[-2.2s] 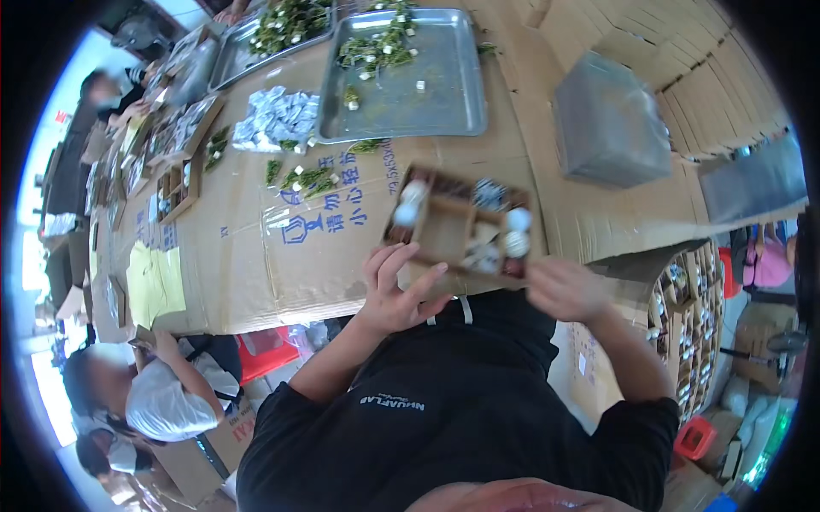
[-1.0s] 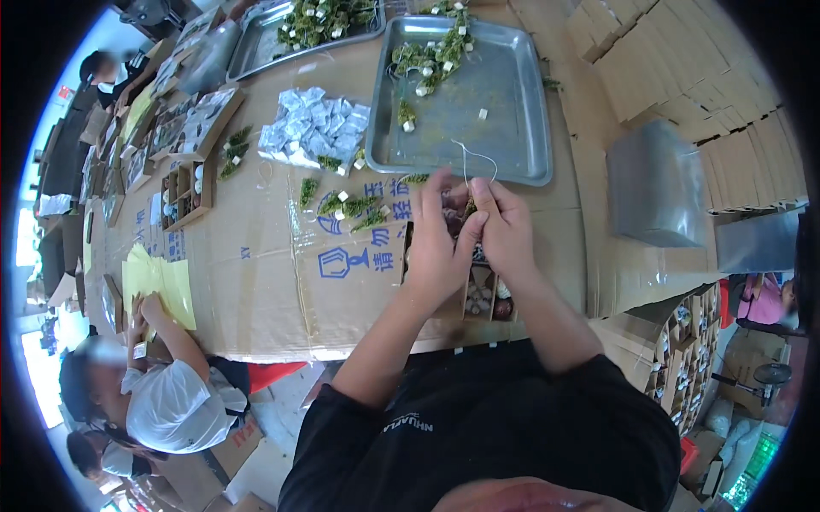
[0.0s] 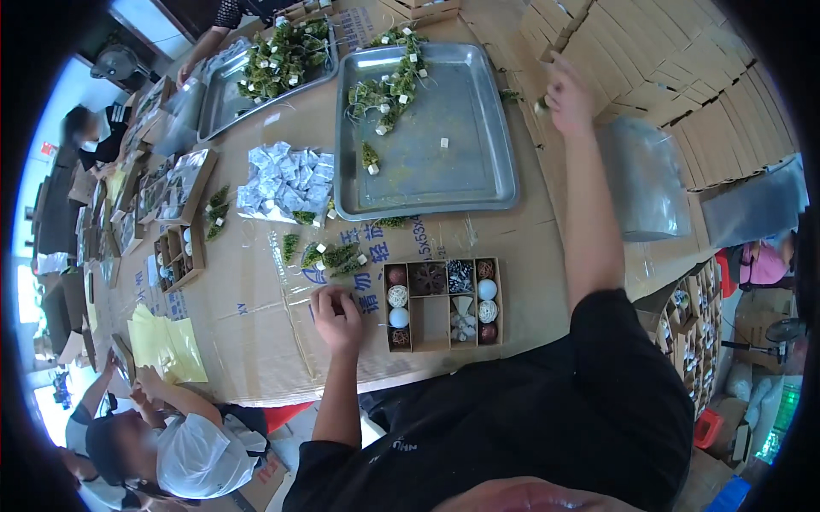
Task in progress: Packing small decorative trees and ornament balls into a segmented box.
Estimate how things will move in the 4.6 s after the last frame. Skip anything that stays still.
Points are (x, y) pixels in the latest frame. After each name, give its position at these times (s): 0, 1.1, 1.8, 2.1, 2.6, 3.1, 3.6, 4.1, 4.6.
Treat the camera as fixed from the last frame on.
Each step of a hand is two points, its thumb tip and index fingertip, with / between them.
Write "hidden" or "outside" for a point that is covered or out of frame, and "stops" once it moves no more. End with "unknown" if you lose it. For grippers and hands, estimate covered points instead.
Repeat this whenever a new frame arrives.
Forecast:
bunch of miniature green trees: (543, 104) (452, 308) (408, 304) (378, 287) (405, 311) (430, 332) stops
bunch of miniature green trees: hidden hidden hidden hidden (518, 251) (518, 251) (512, 227) (383, 249) (357, 314)
left hand: (335, 299)/(336, 294) (452, 270)/(454, 254) (407, 276)/(410, 269) (359, 267)/(352, 257) (424, 304)/(384, 272) (453, 361)/(443, 327) (383, 340)/(374, 322) (337, 308)/(325, 296) (340, 307)/(330, 297)
right hand: (547, 75)/(538, 62) (481, 273)/(480, 268) (422, 326)/(420, 303) (419, 360)/(417, 357) (419, 297)/(421, 293) (428, 313)/(432, 310) (547, 214)/(545, 215) (413, 230)/(424, 227) (423, 224)/(414, 236)

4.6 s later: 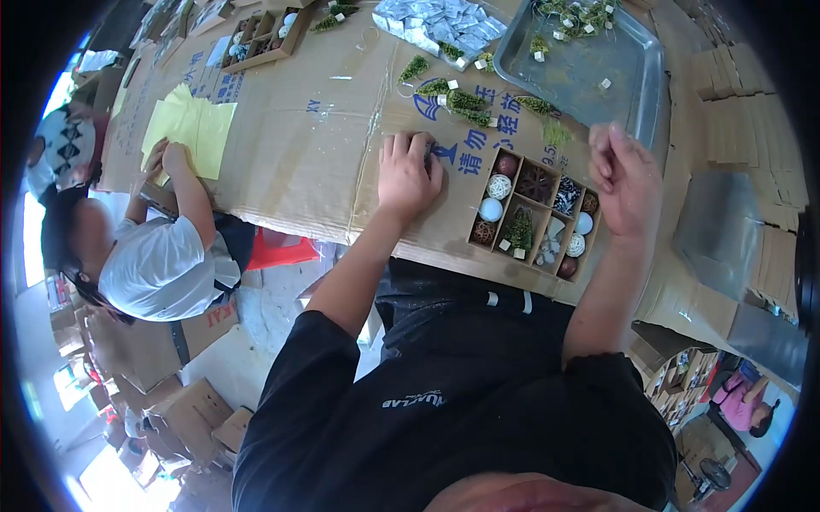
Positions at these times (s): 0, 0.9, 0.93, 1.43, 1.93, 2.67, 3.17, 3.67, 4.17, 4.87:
bunch of miniature green trees: (555, 132) (470, 146) (481, 151) (563, 207) (626, 283) (538, 188) (534, 199) (530, 210) (526, 218) (526, 218)
left hand: (432, 157)/(429, 141) (493, 157)/(445, 92) (501, 154)/(458, 88) (536, 198)/(556, 177) (591, 260)/(601, 254) (546, 187)/(550, 168) (511, 249)/(556, 237) (488, 281)/(532, 224) (420, 21)/(418, 15) (525, 214)/(530, 210)
right hand: (609, 120)/(589, 124) (470, 118)/(476, 114) (473, 119)/(479, 118) (603, 148)/(595, 158) (636, 228)/(632, 227) (571, 254)/(570, 249) (518, 246)/(505, 251) (593, 245)/(588, 243) (602, 244)/(604, 245) (599, 241)/(602, 242)

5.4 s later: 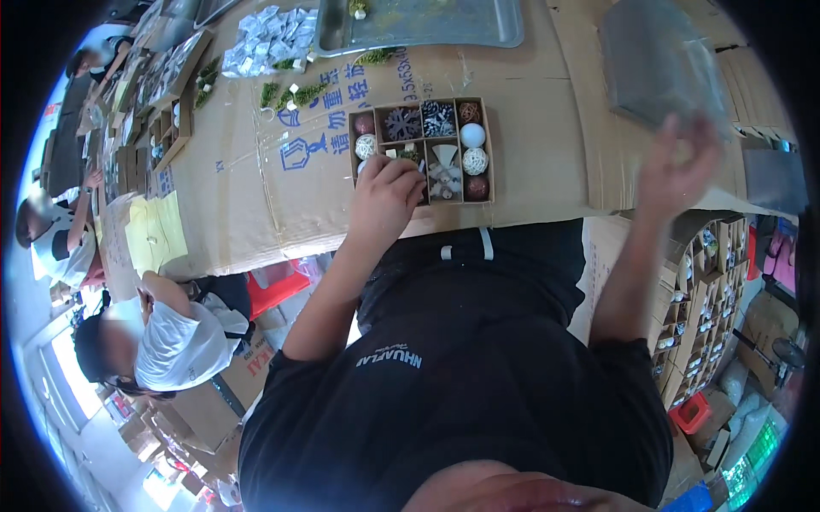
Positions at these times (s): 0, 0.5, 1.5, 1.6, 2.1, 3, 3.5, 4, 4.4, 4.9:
clear plastic box lid: hidden hidden hidden hidden hidden (694, 64) (672, 48) (306, 286) (423, 228) (425, 161)
left hand: (419, 187)/(419, 174) (392, 180)/(383, 152) (374, 187)/(365, 168) (378, 191)/(371, 173) (374, 178)/(371, 163) (368, 187)/(369, 173) (367, 194)/(367, 182) (376, 203)/(277, 129) (372, 182)/(352, 156) (366, 160)/(344, 150)
right hand: (664, 110)/(688, 104) (687, 110)/(703, 118) (680, 99)/(668, 97) (683, 97)/(669, 95) (711, 92)/(706, 90) (664, 60)/(665, 78) (661, 53)/(659, 62) (721, 139)/(690, 110) (517, 130)/(494, 126) (485, 153)/(504, 136)

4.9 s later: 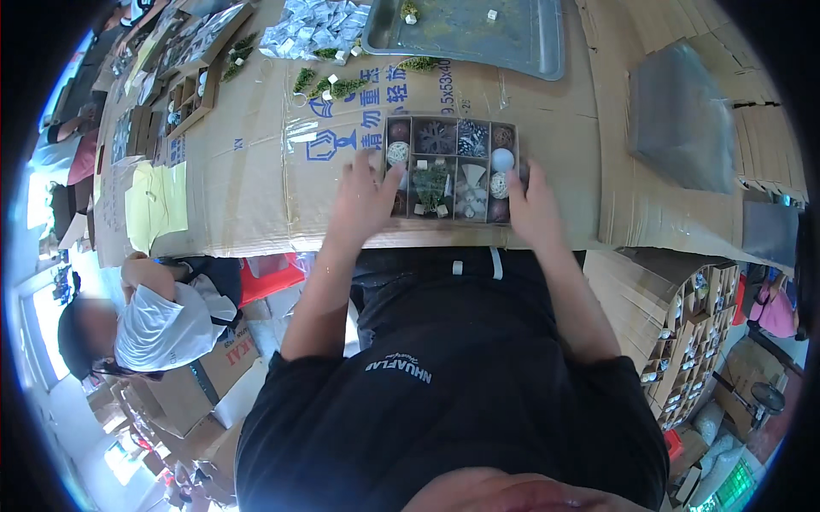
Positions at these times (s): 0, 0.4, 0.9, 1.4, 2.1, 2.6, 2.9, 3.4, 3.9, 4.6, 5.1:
segmented cardboard ornament box: (450, 170) (448, 178) (403, 166) (214, 194) hidden hidden hidden hidden hidden hidden hidden
segmented cardboard ornament box: hidden hidden hidden (747, 153) (715, 136) (704, 275) (625, 289) (492, 182) stops
clear plastic box lid: (450, 172) (449, 179) (400, 165) (217, 191) hidden hidden hidden hidden hidden hidden hidden
bunch of miniature green trees: hidden hidden hidden hidden hidden hidden hidden outside outside outside (518, 61)
left hand: (392, 161)/(370, 147) (388, 181)/(375, 176) (419, 190)/(398, 142) (424, 198)/(418, 193) (423, 198)/(418, 194) (426, 198)/(422, 193) (410, 185)/(409, 176) (399, 169)/(394, 162) (398, 180)/(395, 174) (400, 176)/(395, 173) (506, 98)/(488, 67)
right hand: (508, 173)/(527, 160) (491, 217)/(511, 191) (439, 200)/(454, 172) unknown

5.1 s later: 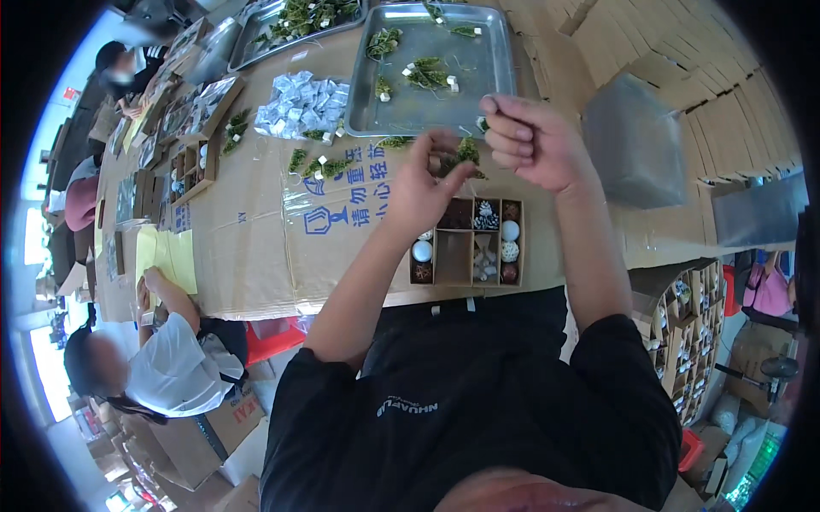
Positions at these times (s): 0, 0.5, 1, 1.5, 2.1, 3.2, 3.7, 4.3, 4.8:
bunch of miniature green trees: (466, 154) (466, 209) (547, 272) (484, 254) (433, 256) (459, 264) stops
bunch of miniature green trees: (484, 124) (484, 124) (484, 124) (484, 124) (484, 124) (484, 124) (487, 178) (487, 247) (427, 271)
left hand: (467, 172)/(451, 145) (434, 183)/(450, 181) (532, 261)/(506, 173) (479, 260)/(486, 233) (446, 248)/(453, 247) (458, 300)/(447, 256) (408, 239)/(392, 206) (495, 260)/(495, 232) (424, 236)/(454, 187)
right hand: (506, 96)/(491, 109) (489, 196)/(477, 201) (511, 200)/(506, 220) (518, 215)/(521, 216) (458, 299)/(460, 273) (527, 113)/(522, 114) (594, 132)/(563, 117) (541, 208)/(522, 216) (479, 257)/(472, 237)

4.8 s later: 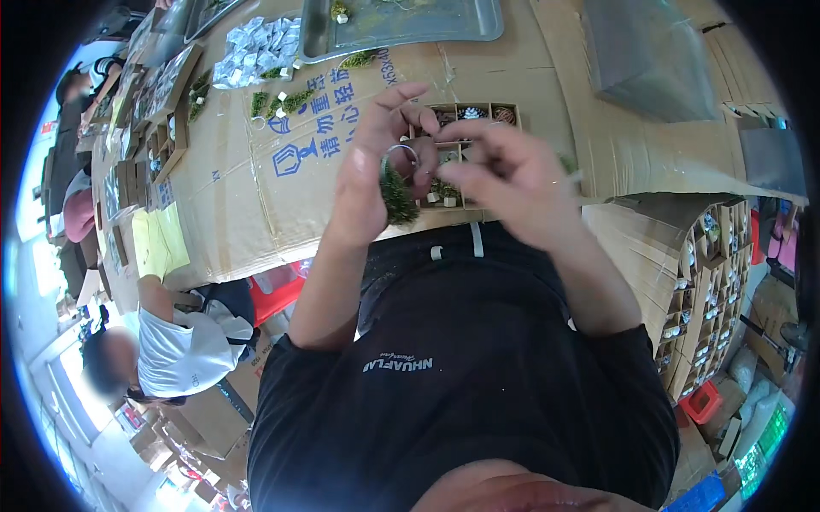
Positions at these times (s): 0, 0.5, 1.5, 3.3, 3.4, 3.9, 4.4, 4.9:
bunch of miniature green trees: (397, 195) (393, 166) (477, 190) hidden hidden hidden (439, 160) (439, 160)
left hand: (353, 145)/(413, 87) (423, 171)/(417, 145) (508, 214)/(517, 181) (425, 223)/(456, 171) (422, 221)/(451, 170) (435, 223)/(454, 168) (296, 61)/(285, 47) (339, 113)/(329, 114)
right hand: (452, 169)/(443, 144) (466, 109)/(454, 130) (475, 168)/(494, 174) (445, 193)/(428, 208) (445, 193)/(433, 210) (455, 196)/(459, 192) (551, 153)/(552, 156) (537, 151)/(540, 150)

